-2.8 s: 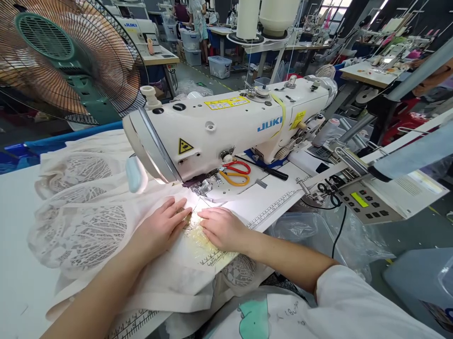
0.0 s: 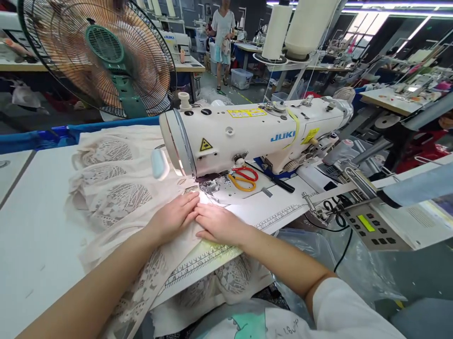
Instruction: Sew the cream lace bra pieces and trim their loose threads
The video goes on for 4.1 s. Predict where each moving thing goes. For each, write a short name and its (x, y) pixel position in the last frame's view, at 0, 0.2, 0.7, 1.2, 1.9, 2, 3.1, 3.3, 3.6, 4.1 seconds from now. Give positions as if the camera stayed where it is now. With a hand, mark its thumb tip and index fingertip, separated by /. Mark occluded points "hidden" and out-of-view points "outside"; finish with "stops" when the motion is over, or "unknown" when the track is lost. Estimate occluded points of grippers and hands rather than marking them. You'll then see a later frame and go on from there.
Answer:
cream lace bra: (134, 231) (136, 228) (136, 225) (136, 227) (137, 219) (132, 217) (118, 206) (116, 205) (107, 189) (109, 183)
cream lace bra: (216, 284) (216, 284) (216, 284) (216, 284) (216, 284) (216, 284) (216, 284) (215, 287) (216, 289) (220, 293)
left hand: (197, 213)/(200, 201) (196, 214)/(199, 204) (197, 204)/(199, 195) (197, 204)/(199, 197) (195, 201)/(196, 199) (197, 210)/(199, 208) unknown
right hand: (192, 238)/(193, 222) (195, 244)/(196, 231) (199, 230)/(197, 217) (206, 222)/(203, 221) (205, 221)/(201, 213) (205, 221)/(201, 213) (222, 293)/(217, 291) (241, 280)/(239, 271) (243, 272)/(240, 266) (248, 264)/(241, 250)

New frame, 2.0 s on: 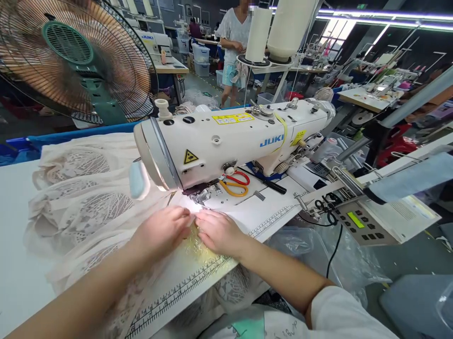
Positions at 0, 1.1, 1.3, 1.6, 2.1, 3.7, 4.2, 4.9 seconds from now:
cream lace bra: (113, 240) (96, 229) (93, 227) (80, 211) (82, 201) stops
cream lace bra: (216, 297) (216, 297) (213, 304) (215, 304) (220, 308) (116, 275) (104, 274) (107, 275)
right hand: (198, 235)/(193, 225) (221, 317)/(216, 314) (240, 293)/(237, 282) (242, 282)/(239, 276) (246, 273)/(238, 258) (199, 251)/(182, 235) (193, 219)/(189, 223) (210, 249)/(203, 238)

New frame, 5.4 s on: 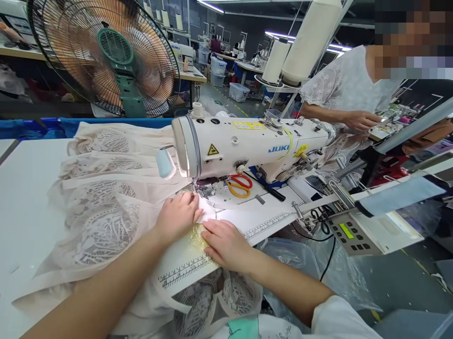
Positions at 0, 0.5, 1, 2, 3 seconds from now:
cream lace bra: (110, 245) (113, 240) (111, 239) (115, 233) (113, 221)
left hand: (199, 210)/(196, 200) (198, 206)/(196, 198) (193, 203)/(195, 198) (189, 222)/(195, 214) (184, 208)/(190, 204)
right hand: (204, 250)/(200, 238) (202, 248)/(199, 234) (192, 243)/(190, 229) (213, 234)/(207, 227) (213, 233)/(207, 229)

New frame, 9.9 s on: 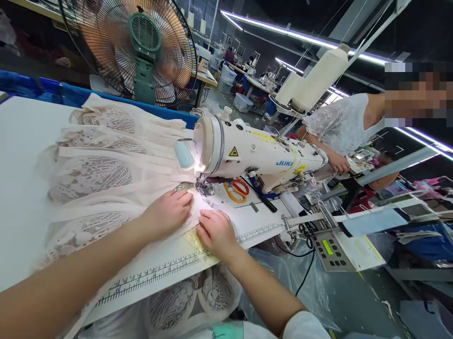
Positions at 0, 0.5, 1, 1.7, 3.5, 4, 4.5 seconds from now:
cream lace bra: (103, 207) (97, 204) (91, 206) (92, 206) hidden (105, 151) (105, 151)
cream lace bra: (195, 301) (195, 301) (195, 301) (195, 301) (195, 301) (174, 311) (179, 311)
left hand: (188, 211)/(190, 211) (191, 203)/(193, 198) stops
right hand: (196, 228)/(195, 223) (198, 225)/(196, 217) (198, 224)/(196, 220) (197, 224)/(196, 219) (203, 241)/(197, 233) (199, 309)/(194, 275) outside

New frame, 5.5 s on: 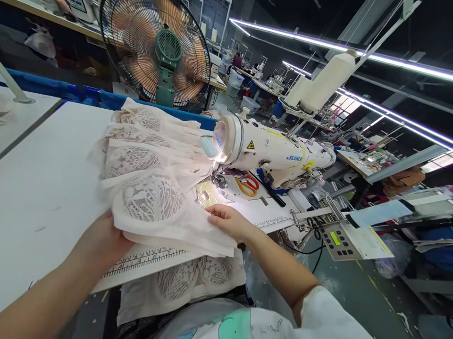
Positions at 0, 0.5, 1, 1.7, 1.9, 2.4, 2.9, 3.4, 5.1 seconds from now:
cream lace bra: (159, 209) (153, 197) (142, 202) (140, 198) (143, 198) (144, 190) (145, 190) (147, 187) (150, 210)
left hand: (133, 194)/(156, 180) (135, 178)/(138, 175) (179, 218)/(192, 209) (211, 198)/(210, 191) (212, 194)/(210, 187) (211, 187)/(211, 183) (206, 201)/(213, 198) (208, 192)/(212, 192) unknown
right hand: (205, 220)/(201, 216) (216, 204)/(212, 206) (204, 201)/(203, 202) (221, 220)/(217, 213) (220, 219)/(216, 211) (213, 216)/(211, 207) (213, 213)/(210, 206) (220, 207)/(215, 205) (225, 198)/(219, 201)

